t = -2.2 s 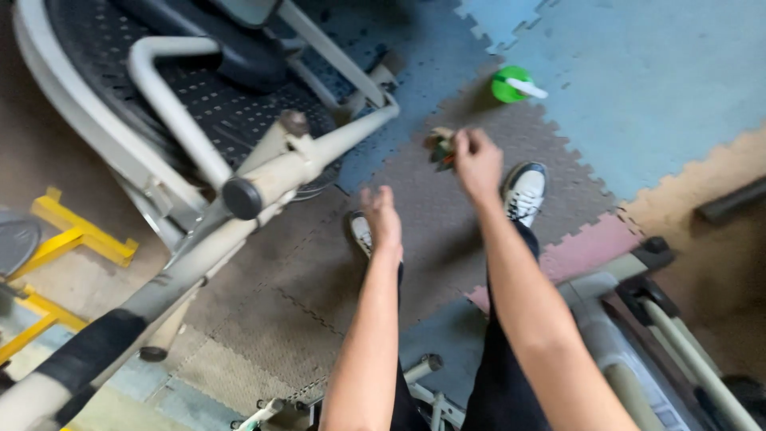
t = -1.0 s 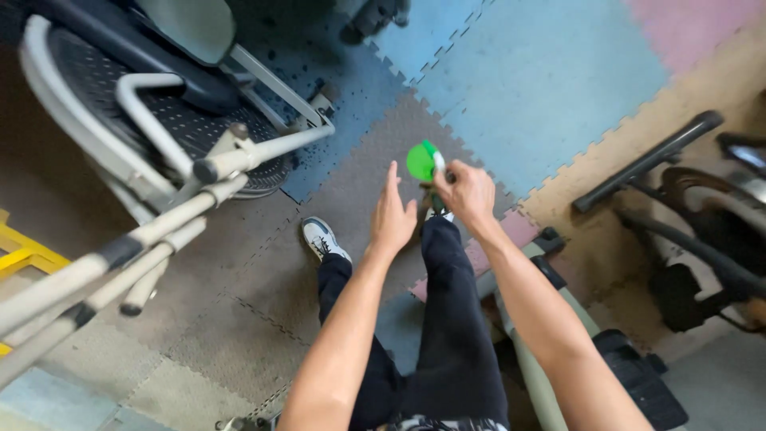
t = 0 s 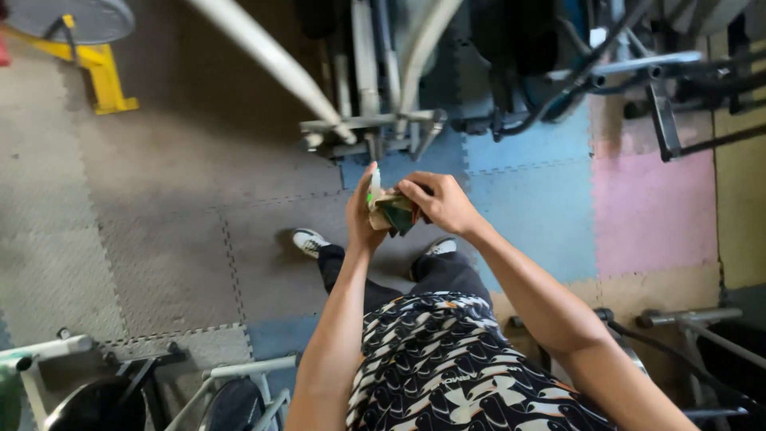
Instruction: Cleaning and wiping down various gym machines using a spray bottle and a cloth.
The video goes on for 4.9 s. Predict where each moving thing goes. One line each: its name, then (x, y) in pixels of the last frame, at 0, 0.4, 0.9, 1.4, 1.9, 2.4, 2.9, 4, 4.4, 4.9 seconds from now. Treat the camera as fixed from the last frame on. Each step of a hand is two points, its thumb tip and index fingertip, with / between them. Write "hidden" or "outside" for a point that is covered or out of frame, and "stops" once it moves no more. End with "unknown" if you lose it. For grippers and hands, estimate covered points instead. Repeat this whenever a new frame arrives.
green spray bottle with white nozzle: (373, 195) (242, 225) (100, 189) (29, 52) outside outside outside outside outside outside
multicolored cleaning cloth: (396, 212) (278, 196) (197, 160) (174, 69) outside (249, 16) (237, 64) (351, 86) (342, 56) outside
left hand: (397, 199)/(373, 165) (259, 209)/(245, 186) (115, 168)/(109, 144) (49, 30)/(57, 4) outside outside (266, 13)/(274, 13) outside outside outside
right hand: (402, 185)/(401, 188) (278, 188)/(288, 180) (195, 153)/(210, 144) (174, 57)/(188, 57) outside (242, 17)/(262, 31) (232, 62)/(243, 74) (342, 71)/(352, 74) (336, 76)/(349, 62) (331, 20)/outside

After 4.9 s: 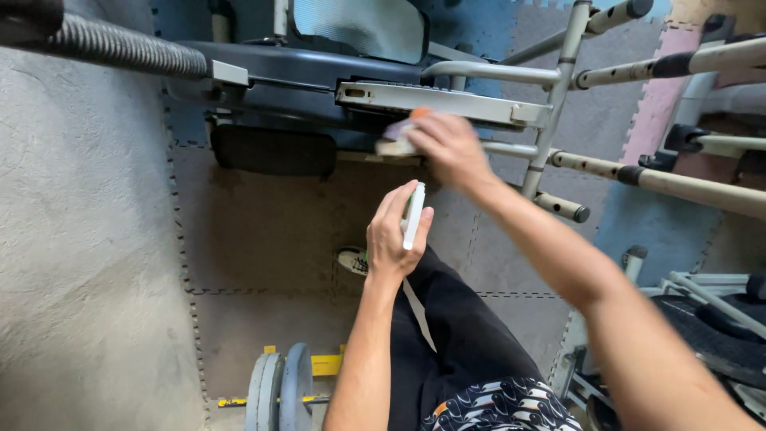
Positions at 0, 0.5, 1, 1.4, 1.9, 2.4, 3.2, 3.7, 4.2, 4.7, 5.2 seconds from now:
green spray bottle with white nozzle: (412, 221) (387, 215) (363, 208) (323, 205) (256, 205) (256, 202) (272, 209) (318, 196) (324, 201) (373, 211) (432, 232)
multicolored cleaning cloth: (403, 134) (376, 100) (436, 108) (398, 98) (310, 105) (297, 104) (345, 125) (360, 134) (357, 136) (426, 181) (535, 187)
left hand: (427, 208)/(414, 181) (401, 199)/(386, 177) (376, 192)/(363, 171) (334, 189)/(328, 168) (265, 191)/(260, 174) (265, 186)/(261, 169) (285, 196)/(277, 178) (335, 183)/(326, 165) (340, 183)/(327, 164) (392, 206)/(381, 182) (472, 226)/(462, 219)
right hand: (430, 148)/(410, 130) (382, 127)/(357, 102) (442, 142)/(421, 112) (394, 130)/(375, 98) (307, 136)/(289, 106) (309, 134)/(280, 106) (345, 147)/(330, 115) (363, 154)/(355, 127) (365, 157)/(359, 127) (432, 186)/(427, 178) (545, 201)/(541, 177)

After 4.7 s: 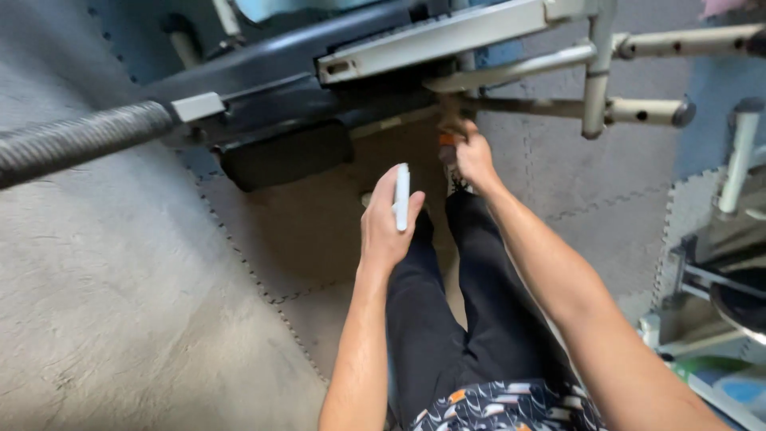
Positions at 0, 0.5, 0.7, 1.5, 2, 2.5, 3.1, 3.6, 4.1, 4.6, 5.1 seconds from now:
green spray bottle with white nozzle: (401, 204) (476, 194) (499, 186) (464, 186) (444, 188) (433, 187) (420, 202) (401, 207) (384, 217) (387, 200) (420, 158)
multicolored cleaning cloth: (451, 132) (596, 104) (572, 101) (530, 93) (490, 94) (496, 94) (401, 117) (417, 103) (399, 111) (374, 136) (450, 146)
left hand: (420, 192)/(398, 167) (522, 173)/(508, 167) (540, 163)/(514, 140) (472, 177)/(460, 157) (452, 176)/(438, 162) (429, 172)/(414, 170) (418, 190)/(400, 185) (397, 195)/(379, 188) (381, 204)/(364, 197) (387, 187)/(370, 177) (427, 148)/(410, 141)
right hand: (460, 136)/(452, 127) (616, 119)/(601, 88) (605, 111)/(591, 86) (504, 104)/(487, 84) (477, 105)/(478, 103) (487, 106)/(479, 91) (383, 136)/(381, 113) (420, 121)/(401, 101) (390, 120)/(388, 113) (385, 135)/(366, 121) (447, 147)/(443, 123)

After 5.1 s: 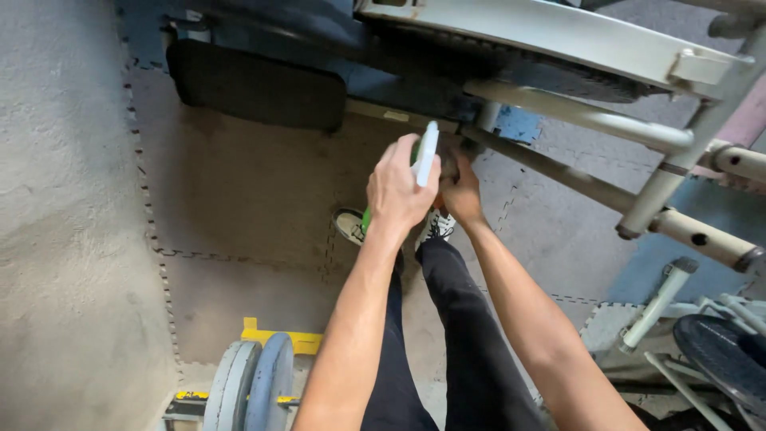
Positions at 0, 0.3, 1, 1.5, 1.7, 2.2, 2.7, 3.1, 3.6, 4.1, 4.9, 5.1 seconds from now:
green spray bottle with white nozzle: (416, 168) (402, 193) (423, 197) (455, 188) (451, 181) (432, 184) (399, 192) (378, 210) (361, 219) (368, 159) (326, 166) (321, 199)
multicolored cleaning cloth: (445, 174) (408, 83) (420, 77) (461, 102) (481, 103) (471, 109) (452, 113) (479, 120) (458, 114) (466, 113) (416, 104) (432, 106)
left hand: (432, 160)/(414, 143) (414, 176)/(396, 151) (439, 180)/(426, 150) (468, 178)/(459, 152) (464, 172)/(455, 148) (446, 175)/(438, 152) (412, 180)/(404, 159) (390, 200)/(381, 176) (381, 208)/(370, 182) (393, 150)/(383, 120) (352, 156)/(340, 124) (344, 184)/(322, 149)
right hand: (441, 173)/(449, 146) (414, 117)/(404, 83) (422, 128)/(405, 80) (450, 122)/(456, 112) (440, 118)/(445, 113) (468, 101)/(466, 96) (486, 103)/(464, 87) (505, 108)/(492, 90) (495, 104)/(480, 100) (487, 99)/(468, 83) (417, 129)/(414, 113) (429, 141)/(408, 118)

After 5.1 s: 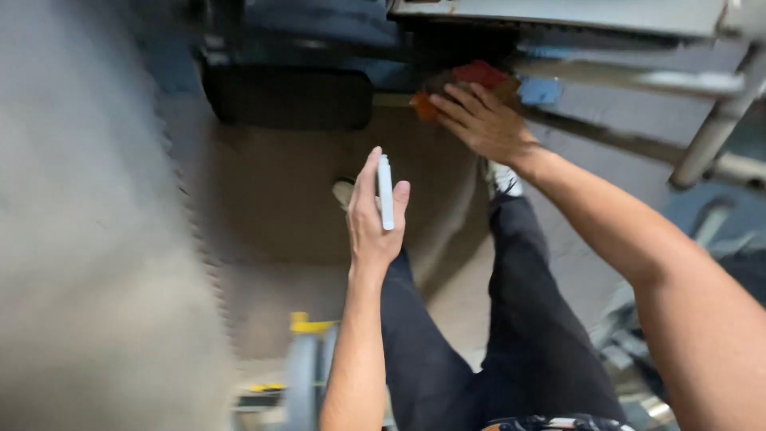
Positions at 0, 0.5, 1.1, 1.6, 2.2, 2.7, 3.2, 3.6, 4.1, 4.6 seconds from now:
green spray bottle with white nozzle: (385, 198) (482, 206) (468, 163) (467, 191) (446, 197) (412, 216) (415, 188) (407, 193) (428, 187) (451, 173)
multicolored cleaning cloth: (464, 89) (481, 60) (517, 59) (431, 14) (440, 27) (453, 49) (426, 54) (444, 48) (457, 40) (484, 32)
left hand: (406, 181)/(378, 150) (490, 194)/(464, 179) (474, 143)/(455, 134) (476, 175)/(449, 167) (451, 184)/(427, 169) (415, 203)/(391, 188) (412, 173)/(395, 162) (406, 177)/(387, 168) (429, 172)/(411, 162) (454, 160)/(439, 149)
right hand: (465, 124)/(442, 105) (506, 70)/(477, 60) (496, 104)/(487, 90) (437, 55)/(414, 50) (465, 46)/(429, 41) (486, 74)/(458, 67) (441, 62)/(418, 58) (476, 67)/(446, 62) (489, 56)/(469, 50) (487, 34)/(463, 33)

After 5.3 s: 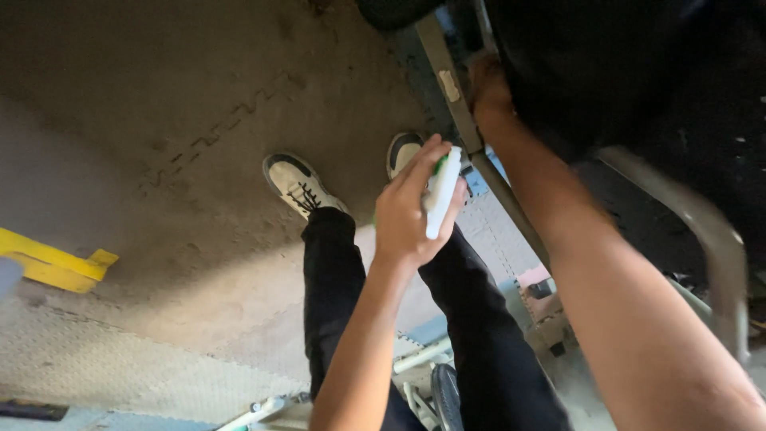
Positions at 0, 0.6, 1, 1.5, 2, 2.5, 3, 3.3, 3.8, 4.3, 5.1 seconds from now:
green spray bottle with white nozzle: (439, 195) (463, 182) (467, 194) (438, 242) (438, 252) (412, 269) (417, 279) (427, 269) (410, 246) (416, 262) (577, 187)
multicolored cleaning cloth: (483, 69) outside (513, 59) outside outside (557, 26) (585, 75) outside (529, 84) (532, 96) (613, 114)
left hand: (464, 184)/(447, 149) (491, 170)/(470, 124) (497, 185)/(473, 134) (475, 233)/(457, 182) (476, 244)/(456, 185) (460, 267)/(434, 199) (474, 277)/(435, 194) (480, 270)/(440, 181) (456, 239)/(426, 166) (465, 251)/(436, 182) (668, 193)/(613, 135)
right hand: (496, 97)/(484, 70) (467, 25)/outside (514, 109)/(494, 62) (551, 10)/outside outside (565, 78)/(555, 30) (573, 120)/(562, 60) (570, 17)/outside (514, 128)/(514, 104) (535, 129)/(525, 103) (566, 142)/(568, 97)

